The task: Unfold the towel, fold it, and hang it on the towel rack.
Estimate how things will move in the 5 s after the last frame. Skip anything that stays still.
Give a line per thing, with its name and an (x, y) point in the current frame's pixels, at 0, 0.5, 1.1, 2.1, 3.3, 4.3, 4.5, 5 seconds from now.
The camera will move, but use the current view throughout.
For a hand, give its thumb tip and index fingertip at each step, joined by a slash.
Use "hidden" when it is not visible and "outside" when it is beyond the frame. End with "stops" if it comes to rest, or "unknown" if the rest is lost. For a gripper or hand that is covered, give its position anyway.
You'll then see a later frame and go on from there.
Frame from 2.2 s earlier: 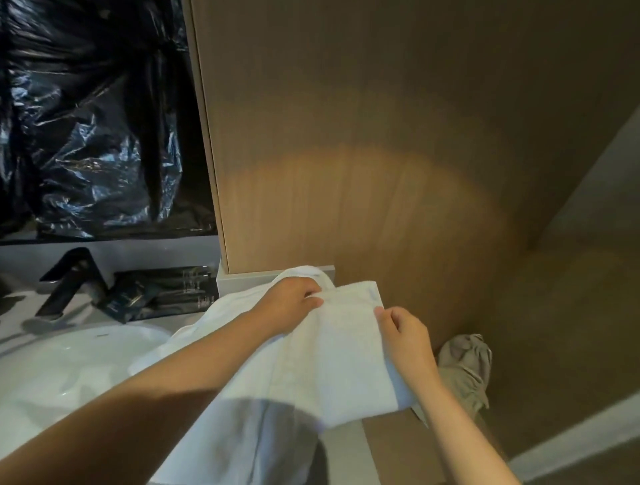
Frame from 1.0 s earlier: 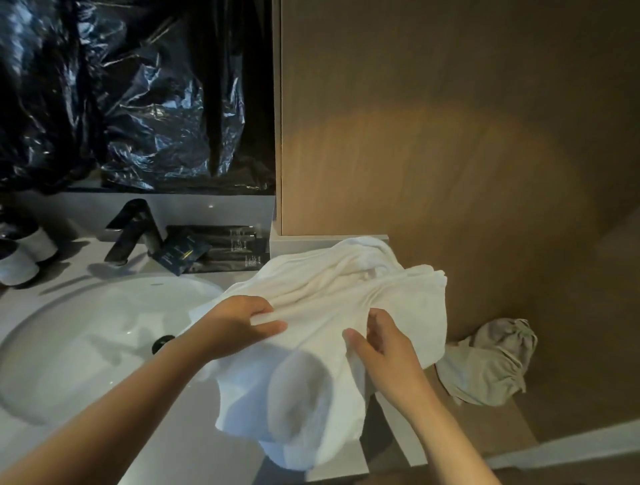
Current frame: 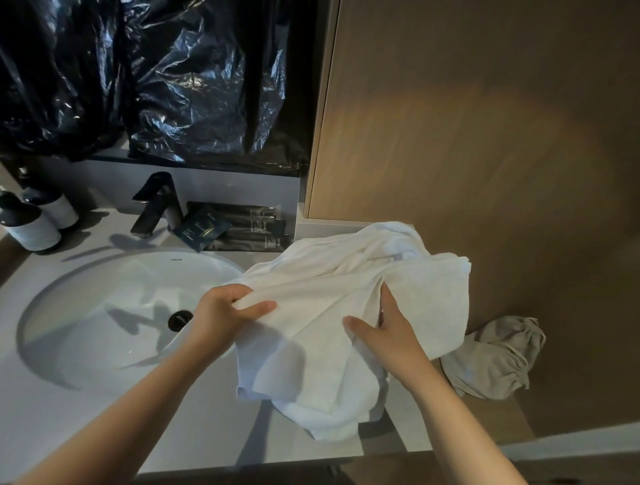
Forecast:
small white towel: (340, 325) (336, 328) (333, 333) (363, 314) (353, 317) (362, 317) (362, 318) (356, 309)
left hand: (274, 303)/(254, 316) (267, 314)/(265, 299) (273, 368)/(277, 314) (249, 301)/(232, 329) (262, 359)/(252, 372) (268, 385)/(251, 395) (264, 385)/(258, 392) (236, 364)/(227, 355)
right hand: (344, 313)/(375, 274) (330, 319)/(344, 269) (333, 317)/(360, 271) (303, 318)/(295, 293) (262, 288)/(279, 296) (268, 282)/(284, 291) (273, 279)/(285, 289) (281, 274)/(285, 285)

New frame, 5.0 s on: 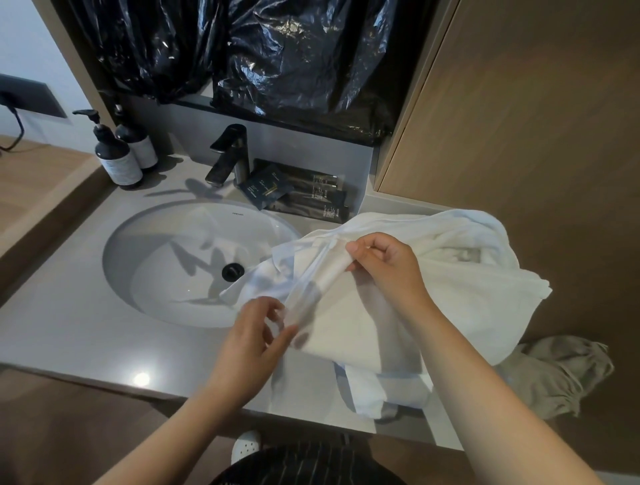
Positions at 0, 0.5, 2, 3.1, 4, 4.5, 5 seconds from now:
small white towel: (425, 295) (422, 307) (412, 310) (411, 269) (533, 301) outside outside
left hand: (294, 324)/(286, 313) (296, 345)/(269, 367) (307, 316)/(284, 291) (390, 192)/(393, 212) (566, 228)/(565, 240) outside/(618, 156) outside
right hand: (349, 244)/(351, 256) (331, 265)/(333, 269) (319, 256)/(322, 258) (466, 208)/(458, 201) (627, 285)/(617, 272) outside outside

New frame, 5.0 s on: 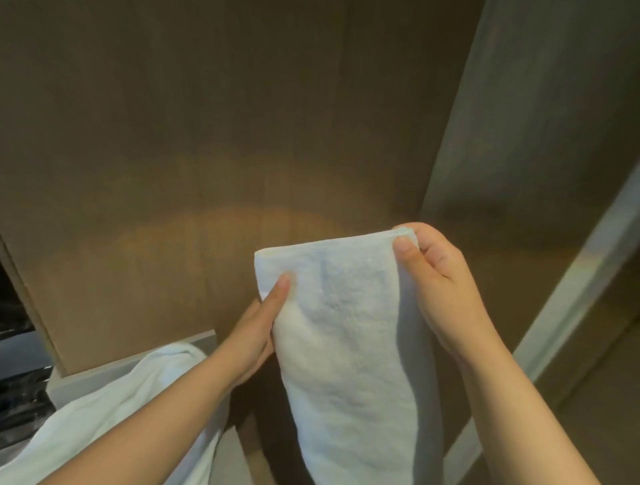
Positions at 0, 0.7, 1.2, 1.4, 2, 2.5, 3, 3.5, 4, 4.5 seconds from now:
small white towel: (355, 365) (416, 401) (519, 417) (602, 381) outside outside (619, 68) outside outside outside
left hand: (292, 274)/(302, 274) (345, 278)/(354, 297) (492, 238)/(470, 279) (577, 204)/(524, 251) outside outside outside outside outside outside
right hand: (398, 237)/(378, 242) (526, 271)/(498, 275) outside outside outside outside outside outside outside outside

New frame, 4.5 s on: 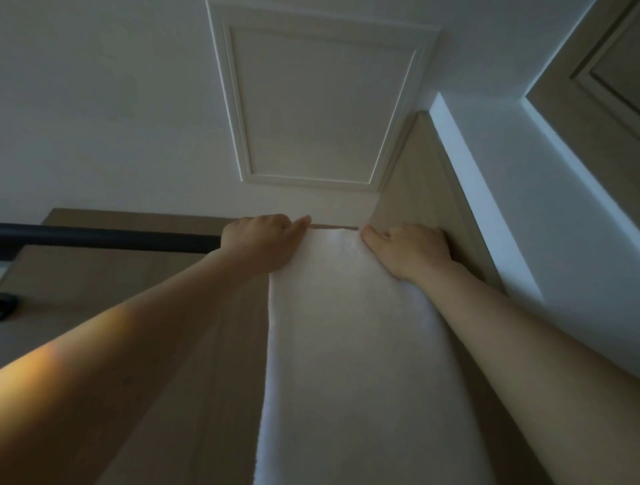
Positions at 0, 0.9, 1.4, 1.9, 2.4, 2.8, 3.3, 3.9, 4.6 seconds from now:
small white towel: (360, 360) (360, 365) (349, 347) (356, 341) (358, 345) (361, 349) (351, 339) (349, 297) (351, 301)
left hand: (305, 216)/(287, 243) (309, 256)/(302, 275) (306, 210)/(268, 203) (313, 217)/(297, 218) (317, 223)/(284, 207) (309, 260)/(300, 285) (296, 242)/(293, 270) (304, 214)/(282, 212) (320, 234)/(282, 230)
right hand: (363, 223)/(385, 245) (399, 254)/(411, 230) (406, 229)/(407, 216) (397, 222)/(393, 230) (376, 229)/(398, 237) (377, 227)/(396, 239) (414, 252)/(418, 290) (397, 224)/(409, 234) (386, 283)/(407, 289)

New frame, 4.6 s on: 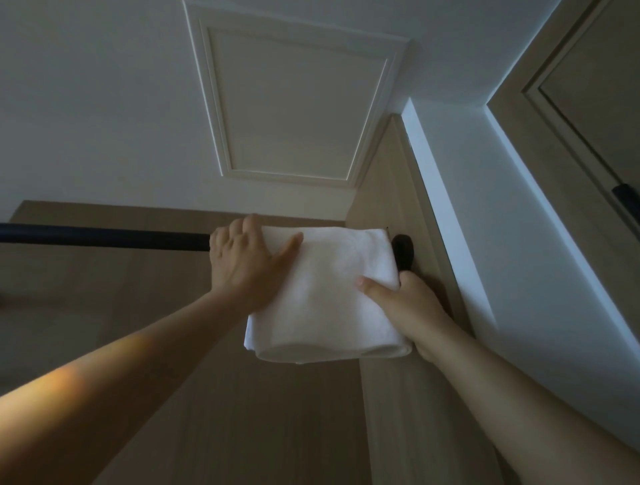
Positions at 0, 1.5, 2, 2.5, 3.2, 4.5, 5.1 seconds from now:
left hand: (297, 232)/(262, 227) (294, 325)/(295, 330) (287, 337)/(289, 344) (293, 350)/(269, 347) (289, 289)/(279, 295) (292, 299)/(298, 321) (306, 392)/(294, 391)
right hand: (356, 277)/(376, 281) (373, 313)/(367, 324) (376, 327)/(380, 351) (374, 341)/(390, 333) (325, 246)/(338, 212) (321, 296)/(349, 246) (344, 423)/(355, 374)

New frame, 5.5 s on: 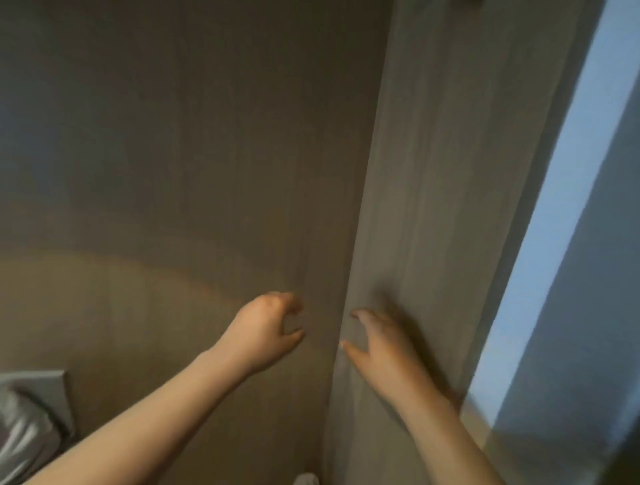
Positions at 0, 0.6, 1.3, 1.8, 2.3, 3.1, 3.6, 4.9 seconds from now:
large white towel: (20, 440) (20, 440) (20, 440) (20, 440) (20, 440) (20, 440) outside outside
left hand: (307, 326)/(304, 305) outside outside outside outside outside outside outside
right hand: (340, 338)/(347, 308) outside outside outside outside outside outside outside

